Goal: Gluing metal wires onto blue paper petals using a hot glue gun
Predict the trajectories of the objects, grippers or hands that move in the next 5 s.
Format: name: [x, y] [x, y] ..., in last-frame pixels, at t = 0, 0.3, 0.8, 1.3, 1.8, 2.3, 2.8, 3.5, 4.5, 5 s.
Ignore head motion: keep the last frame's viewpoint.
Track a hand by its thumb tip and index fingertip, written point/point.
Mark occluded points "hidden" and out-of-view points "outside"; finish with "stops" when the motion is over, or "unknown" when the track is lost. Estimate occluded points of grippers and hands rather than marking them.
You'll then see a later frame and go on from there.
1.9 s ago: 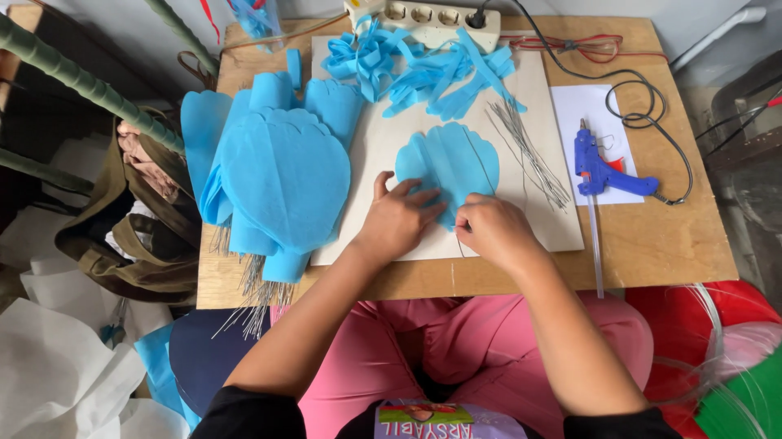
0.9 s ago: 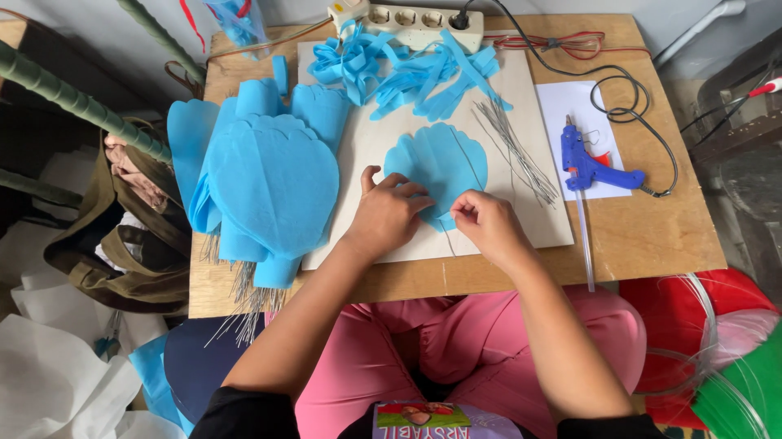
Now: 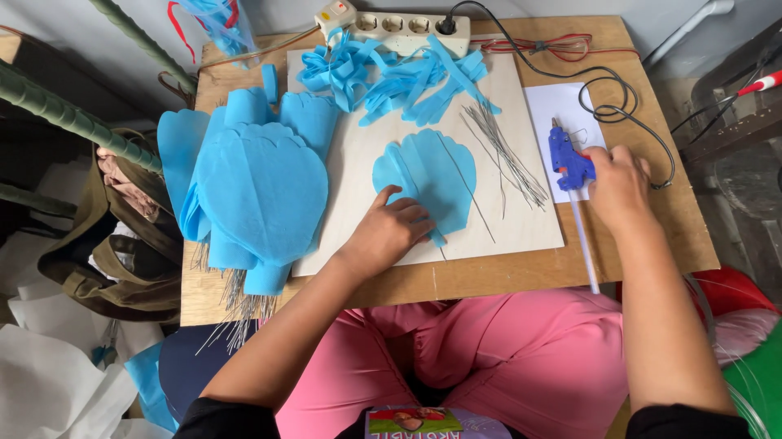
blue hot glue gun: [571, 166] [601, 148] [615, 163] [484, 267] [475, 253] [472, 251] [474, 253] [473, 254] [469, 278] [479, 276]
narrow blue paper strip: [412, 187] [408, 184] [412, 178] [425, 220] [433, 221] stops
left hand: [425, 237]/[427, 224] [422, 233]/[425, 225] [429, 219]/[429, 215] stops
right hand: [599, 182]/[588, 153] [604, 170]/[617, 146] [600, 183]/[615, 163] [492, 275]/[486, 259] [481, 263]/[485, 252] [481, 261]/[486, 251] [485, 264]/[490, 255] [485, 262]/[490, 254] [490, 256]/[485, 258] [499, 254]/[499, 262]

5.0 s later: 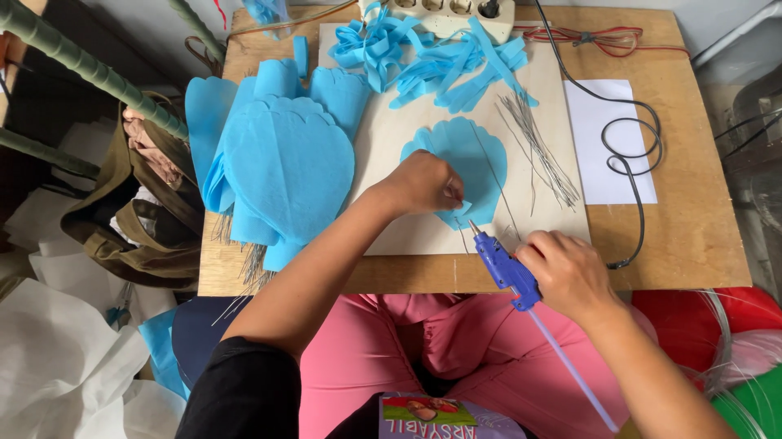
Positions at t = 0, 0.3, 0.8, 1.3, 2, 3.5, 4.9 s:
blue hot glue gun: [508, 270] [516, 269] [625, 174] [617, 181] stops
narrow blue paper strip: [461, 209] [461, 208] [440, 172] [438, 179] [436, 174] [461, 224] [461, 224]
left hand: [454, 203]/[458, 200] [455, 203]/[457, 200] [448, 221]/[451, 216] [451, 223]/[453, 216] [438, 221]/[454, 214] [437, 196]/[452, 177] [487, 177]/[480, 136]
right hand: [529, 249]/[527, 258] [530, 253]/[523, 255] [644, 180]/[646, 169] [644, 199]/[634, 169] [475, 220]/[464, 216] [444, 244]/[465, 200] [495, 234]/[498, 231]

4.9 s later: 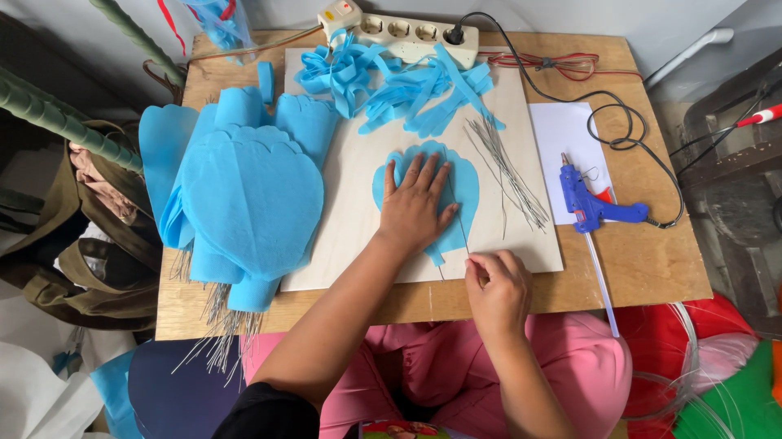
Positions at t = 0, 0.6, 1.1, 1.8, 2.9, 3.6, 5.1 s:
narrow blue paper strip: [466, 89] [466, 89] [466, 89] [466, 89] [466, 89] [466, 89] [465, 72]
left hand: [456, 205]/[446, 163] [453, 206]/[442, 164] [451, 207]/[444, 166] [450, 206]/[441, 167] [341, 152]/[347, 121] [438, 198]/[448, 176] [404, 151]/[414, 132]
right hand: [467, 263]/[469, 260] [462, 266]/[465, 263] [463, 267]/[464, 264] [482, 267]/[475, 258] [479, 266]/[476, 256] [463, 250]/[463, 237] [477, 76]/[474, 69]

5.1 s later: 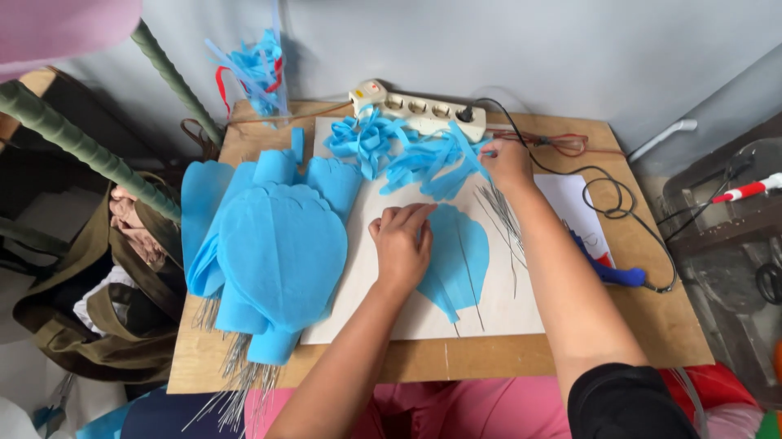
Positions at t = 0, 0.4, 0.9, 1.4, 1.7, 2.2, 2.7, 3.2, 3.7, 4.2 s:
blue hot glue gun: [601, 267] [601, 267] [601, 267] [601, 267] [604, 273] [593, 272] [652, 258] [617, 263] [606, 263] [607, 250]
narrow blue paper strip: [473, 156] [495, 113] [461, 264] [417, 300] [390, 288] stops
left hand: [427, 224]/[437, 209] [430, 222]/[440, 208] [467, 247]/[478, 243] [436, 261]/[424, 265] [427, 247]/[429, 217] [457, 269]/[465, 242] [469, 294]/[461, 249] stops
right hand: [482, 160]/[480, 154] [503, 113]/[503, 110] [457, 302]/[455, 296] [555, 298]/[549, 284] [627, 306]/[625, 262] [619, 289]/[603, 262] [626, 280]/[651, 258] [614, 277]/[626, 264] [604, 275]/[617, 264] [586, 264]/[606, 242]

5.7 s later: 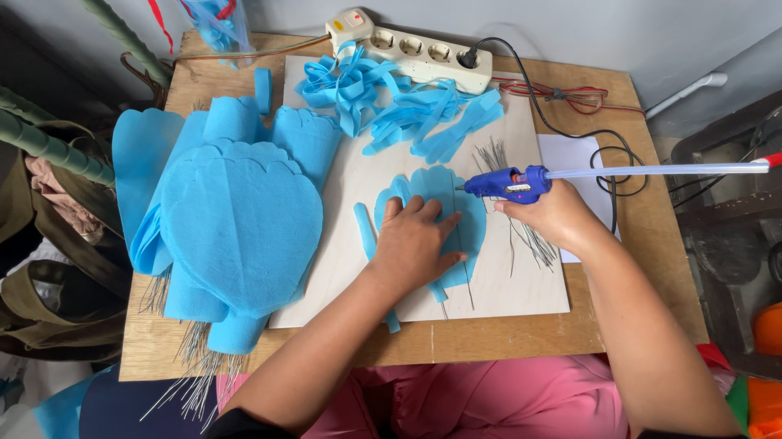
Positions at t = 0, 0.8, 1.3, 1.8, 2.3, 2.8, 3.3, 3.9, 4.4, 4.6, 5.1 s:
blue hot glue gun: [510, 184] [501, 166] [503, 177] [504, 179] [503, 180] [507, 184] [502, 187] [510, 191] [508, 197] stops
right hand: [498, 209]/[515, 200] [495, 189]/[508, 184] [492, 203]/[509, 192] [493, 205]/[510, 194] [491, 206]/[507, 194] [497, 209]/[512, 199] [491, 214]/[508, 201] [500, 216]/[514, 205] [497, 222]/[514, 211] [493, 224]/[511, 212] [503, 226]/[518, 216]

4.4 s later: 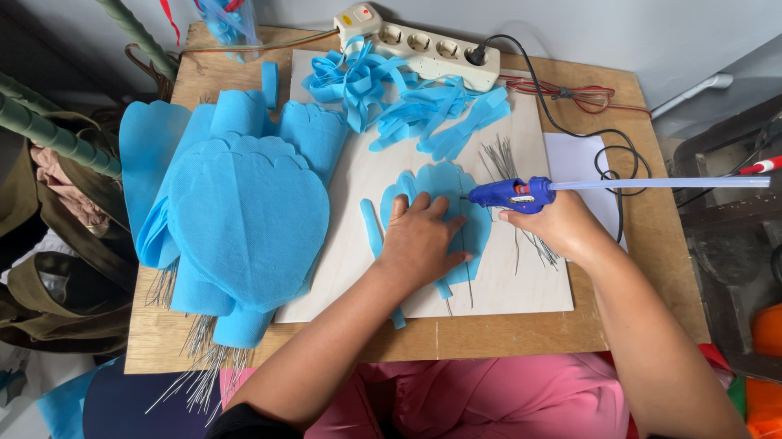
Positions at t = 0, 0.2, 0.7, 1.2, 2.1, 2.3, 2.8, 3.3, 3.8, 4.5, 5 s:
blue hot glue gun: [513, 195] [509, 196] [514, 198] [505, 214] [587, 238] stops
narrow blue paper strip: [376, 251] [376, 251] [376, 251] [376, 251] [376, 251] [376, 251] [378, 272] [423, 293] [457, 238] [453, 226] [447, 221]
left hand: [461, 254]/[459, 221] [461, 253]/[457, 220] [462, 254]/[458, 219] [461, 254]/[458, 219] [426, 180]/[432, 160] [377, 161]/[391, 142] [352, 155]/[354, 132] [425, 290]/[431, 299] [459, 197]/[452, 197] [449, 173]/[444, 168] [438, 166]/[436, 166]
right hand: [502, 220]/[520, 209] [498, 222]/[516, 211] [508, 224]/[523, 215] [531, 203]/[528, 200] [604, 263]/[599, 235] [603, 255]/[605, 221] [395, 336]/[387, 314] [443, 332]/[443, 326] [486, 313]/[488, 302] [488, 279]/[490, 267] [482, 272]/[477, 267]

